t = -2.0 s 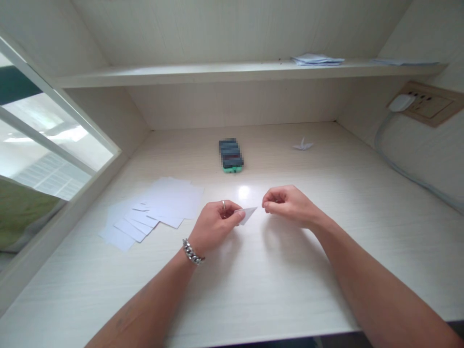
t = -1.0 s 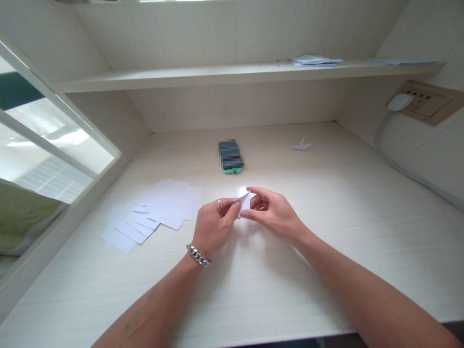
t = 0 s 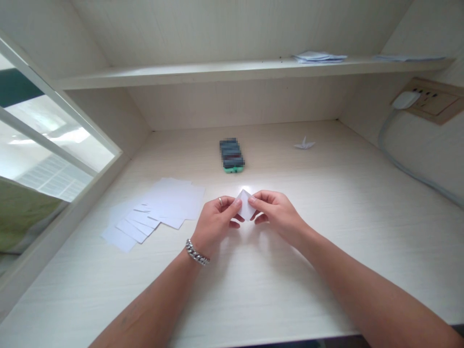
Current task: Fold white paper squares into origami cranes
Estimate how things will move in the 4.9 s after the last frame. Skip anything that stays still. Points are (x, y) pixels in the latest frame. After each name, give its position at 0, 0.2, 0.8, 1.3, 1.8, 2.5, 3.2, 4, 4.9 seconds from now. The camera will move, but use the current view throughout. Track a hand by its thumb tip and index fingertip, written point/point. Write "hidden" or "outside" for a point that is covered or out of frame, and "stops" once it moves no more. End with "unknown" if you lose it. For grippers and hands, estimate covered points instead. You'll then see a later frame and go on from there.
partly folded white origami paper: (245, 205) (246, 205) (249, 209) (250, 214) (252, 213) (245, 209) (245, 200) (248, 202) (249, 202)
left hand: (246, 200)/(245, 208) (245, 201)/(244, 210) (252, 206)/(248, 208) (250, 208)/(247, 201) (246, 204)/(244, 205) (246, 211)/(241, 203) (238, 203)/(234, 205) (238, 205)/(239, 200) (238, 210)/(245, 192)
right hand: (247, 198)/(248, 207) (248, 198)/(249, 206) (254, 200)/(250, 206) (251, 203)/(250, 207) (253, 204)/(248, 210) (249, 203)/(246, 197) (253, 200)/(254, 205) (258, 199)/(258, 200) (258, 203)/(250, 196)

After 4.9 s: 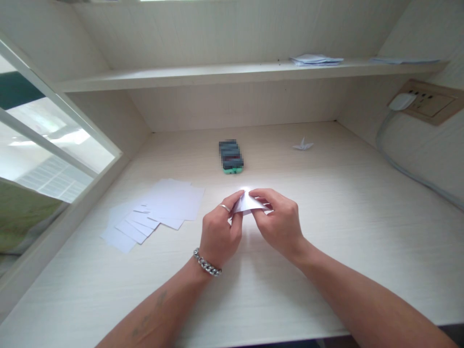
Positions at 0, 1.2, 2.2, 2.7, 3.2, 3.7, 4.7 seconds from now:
partly folded white origami paper: (247, 203) (239, 210) (240, 210) (240, 210) (241, 212) (241, 212) (245, 218)
left hand: (237, 211)/(243, 193) (248, 205)/(247, 202) (241, 202)/(244, 202) (245, 201)/(246, 204) (246, 202)/(246, 202) (243, 207)/(248, 198) (249, 214)/(249, 222)
right hand: (256, 204)/(248, 196) (248, 198)/(244, 198) (246, 196)/(238, 204) (245, 202)/(237, 201) (244, 206)/(237, 200) (243, 210)/(238, 203) (246, 209)/(239, 209)

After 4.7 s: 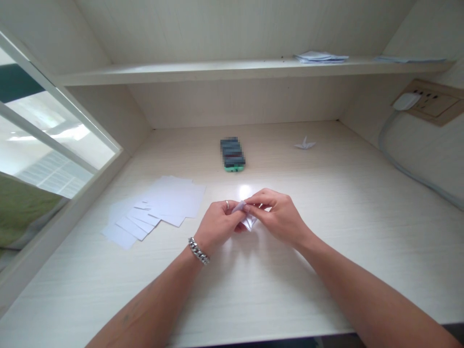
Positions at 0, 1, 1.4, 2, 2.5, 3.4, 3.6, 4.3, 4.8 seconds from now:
partly folded white origami paper: (247, 216) (246, 219) (247, 223) (241, 203) (238, 203) stops
left hand: (251, 212)/(251, 220) (251, 218)/(243, 233) (253, 219)/(244, 235) (239, 208)/(242, 193) (241, 212)/(236, 193) (239, 212)/(235, 196) (240, 211)/(234, 195) (241, 202)/(232, 191) (243, 206)/(235, 193)
right hand: (248, 207)/(241, 206) (253, 195)/(250, 199) (249, 205)/(246, 210) (246, 205)/(245, 193) (240, 211)/(242, 195) (238, 215)/(239, 199) (238, 214)/(241, 200) (242, 205)/(241, 212) (238, 212)/(244, 222)

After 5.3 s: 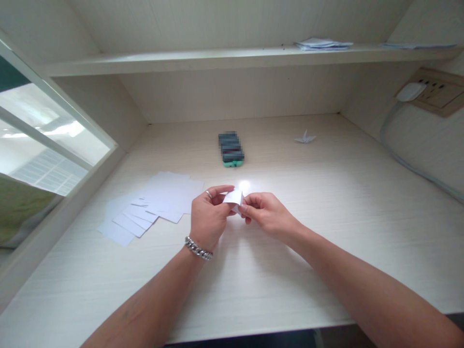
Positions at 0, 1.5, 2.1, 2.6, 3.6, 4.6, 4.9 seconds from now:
partly folded white origami paper: (235, 198) (231, 193) (233, 194) (241, 200) (246, 201) (248, 197) (248, 201)
left hand: (241, 202)/(234, 189) (230, 194)/(224, 183) (233, 194)/(228, 183) (244, 201)/(240, 190) (243, 204)/(243, 194) (245, 201)/(247, 193) (246, 202)/(250, 197)
right hand: (238, 209)/(246, 219) (237, 207)/(240, 218) (238, 207)/(240, 215) (250, 199)/(244, 195) (252, 199)/(243, 192) (248, 191)/(246, 196) (248, 198)/(247, 204)

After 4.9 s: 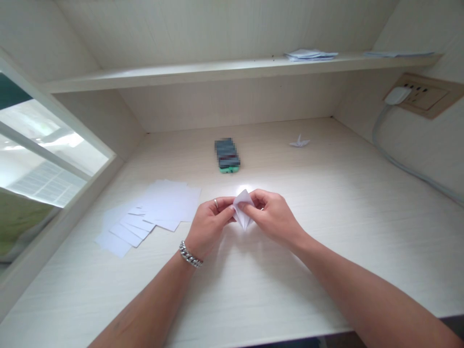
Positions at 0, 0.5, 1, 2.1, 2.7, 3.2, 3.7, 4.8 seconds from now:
partly folded white origami paper: (243, 208) (244, 208) (241, 206) (239, 210) (244, 227) (244, 226) (245, 231) (244, 231)
left hand: (241, 209)/(245, 204) (241, 206)/(244, 201) (240, 202)/(240, 201) (240, 203)/(237, 207) (249, 216)/(244, 223) (248, 217)/(242, 223) (248, 220)/(246, 227) (248, 218)/(247, 226)
right hand: (242, 205)/(242, 210) (242, 204)/(242, 209) (242, 202)/(236, 204) (238, 201)/(236, 209) (246, 207)/(243, 198) (246, 201)/(245, 192) (244, 212)/(244, 201) (245, 211)/(245, 199)

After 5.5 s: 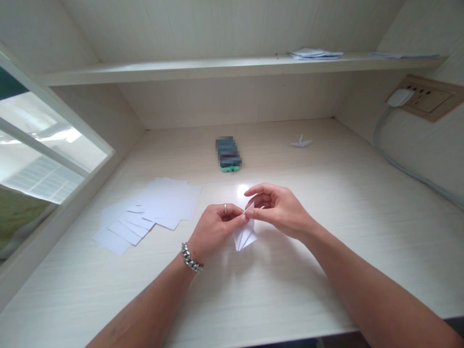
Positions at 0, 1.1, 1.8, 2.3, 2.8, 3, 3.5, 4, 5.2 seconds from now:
partly folded white origami paper: (245, 230) (246, 227) (247, 223) (243, 206) (244, 204) (244, 203) (244, 202) (246, 201) (247, 199)
left hand: (251, 217)/(249, 225) (250, 217)/(250, 223) (248, 212)/(252, 217) (242, 203)/(241, 199) (247, 210)/(241, 196) (248, 213)/(242, 197) (250, 213)/(248, 202) (250, 213)/(248, 205) (252, 220)/(244, 205)
right hand: (246, 212)/(245, 197) (251, 200)/(245, 193) (248, 205)/(248, 195) (243, 206)/(241, 204) (244, 204)/(246, 200) stops

